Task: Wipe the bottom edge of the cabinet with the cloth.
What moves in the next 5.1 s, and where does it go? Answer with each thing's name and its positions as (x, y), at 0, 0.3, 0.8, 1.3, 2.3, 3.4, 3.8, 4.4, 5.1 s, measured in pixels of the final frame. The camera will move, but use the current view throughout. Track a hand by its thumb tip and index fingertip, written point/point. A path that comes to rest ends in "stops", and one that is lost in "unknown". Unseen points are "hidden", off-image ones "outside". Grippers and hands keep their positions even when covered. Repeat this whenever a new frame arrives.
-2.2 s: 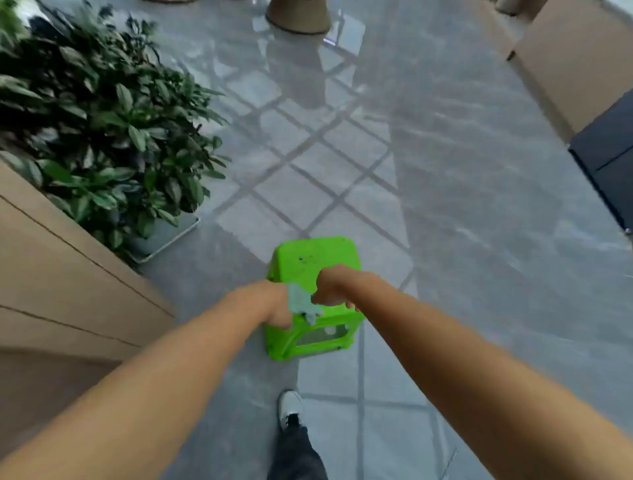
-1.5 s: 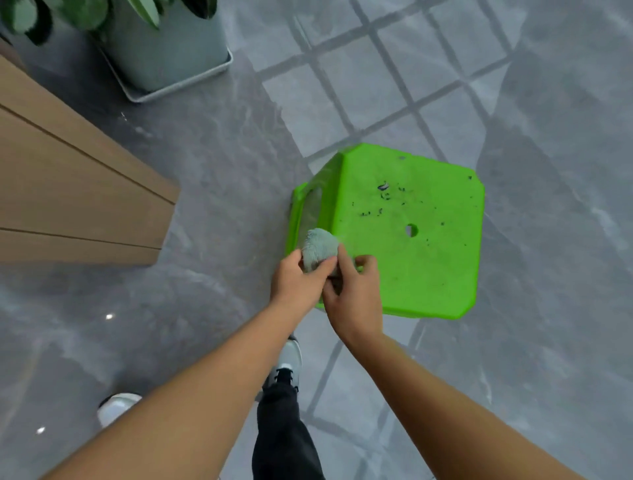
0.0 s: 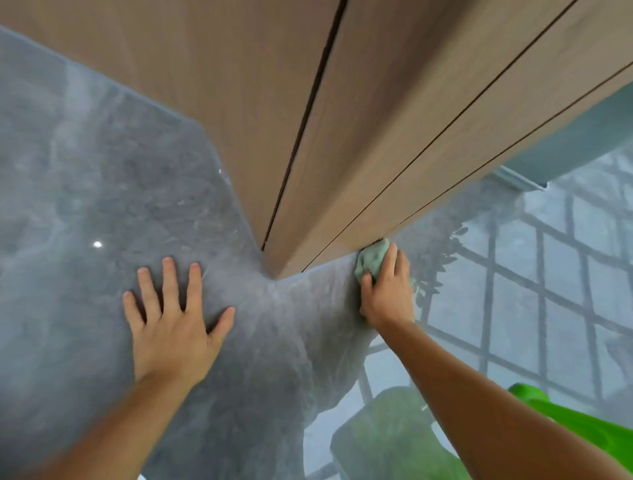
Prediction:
light green cloth: (374, 262) (299, 298) (319, 283) (346, 269) (278, 306) (332, 289) (222, 301) (164, 144) (177, 160)
left hand: (229, 312)/(191, 274) (230, 313)/(190, 275) (228, 310)/(186, 269) (220, 308)/(181, 268) (222, 308)/(182, 269) (223, 308)/(186, 269) (133, 297)/(91, 269) (105, 296)/(58, 261) (106, 297)/(63, 264)
right hand: (366, 272)/(396, 244) (289, 318)/(298, 286) (296, 305)/(318, 276) (324, 292)/(351, 254) (267, 336)/(262, 303) (316, 318)/(319, 278) (215, 332)/(210, 290) (142, 152)/(169, 117) (145, 185)/(160, 152)

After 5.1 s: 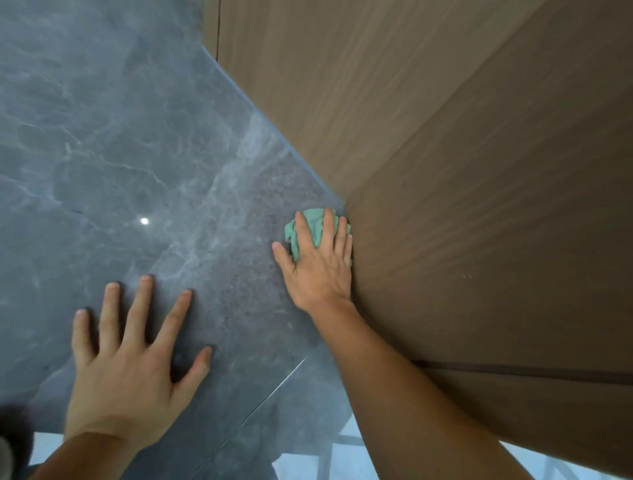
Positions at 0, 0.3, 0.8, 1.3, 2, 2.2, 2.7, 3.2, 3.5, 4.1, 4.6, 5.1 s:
light green cloth: (315, 233) (319, 296) (314, 226) (311, 305) (336, 427) (363, 440) (422, 429) (429, 432) (477, 428) (452, 430) (419, 429) (387, 434)
left hand: (203, 351)/(177, 296) (205, 351)/(180, 294) (204, 348)/(178, 293) (207, 342)/(180, 289) (207, 346)/(179, 291) (206, 345)/(181, 290) (201, 346)/(175, 299) (273, 366)/(209, 328) stops
right hand: (279, 246)/(302, 217) (280, 322)/(309, 282) (275, 237)/(306, 211) (265, 335)/(295, 288) outside/(315, 424) outside/(343, 434) (368, 445)/(401, 397) (414, 467)/(416, 411) (430, 423)/(466, 402) (431, 458)/(447, 406) (419, 470)/(408, 420) outside/(359, 421)

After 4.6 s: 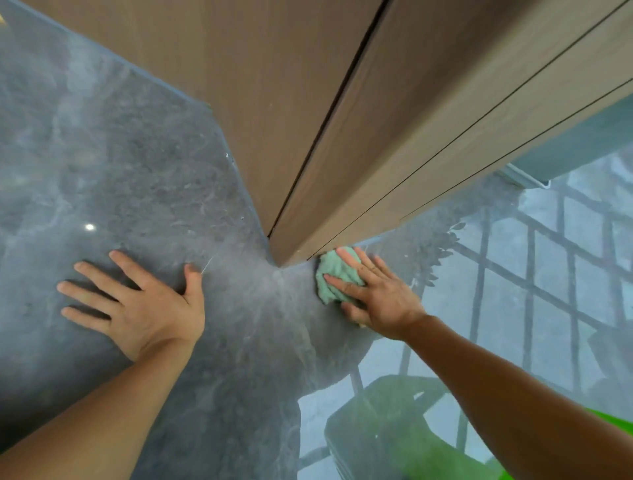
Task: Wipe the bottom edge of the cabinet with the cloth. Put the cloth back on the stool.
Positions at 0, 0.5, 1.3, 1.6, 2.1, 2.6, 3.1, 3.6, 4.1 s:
light green cloth: (337, 274) (302, 283) (199, 172) (191, 157) (200, 174) (380, 257) (262, 301) (263, 328) hidden
left hand: (190, 268)/(114, 257) (189, 269)/(113, 257) (190, 269)/(117, 263) (191, 270)/(118, 261) (191, 268)/(116, 259) (187, 271)/(115, 259) (188, 271)/(113, 257) (267, 316)/(249, 315) unknown
right hand: (343, 301)/(329, 271) (267, 343)/(280, 284) (171, 201)/(184, 166) (154, 186)/(175, 153) (164, 192)/(181, 168) (361, 282)/(367, 249) (228, 362)/(232, 306) (269, 330)/(277, 309) unknown

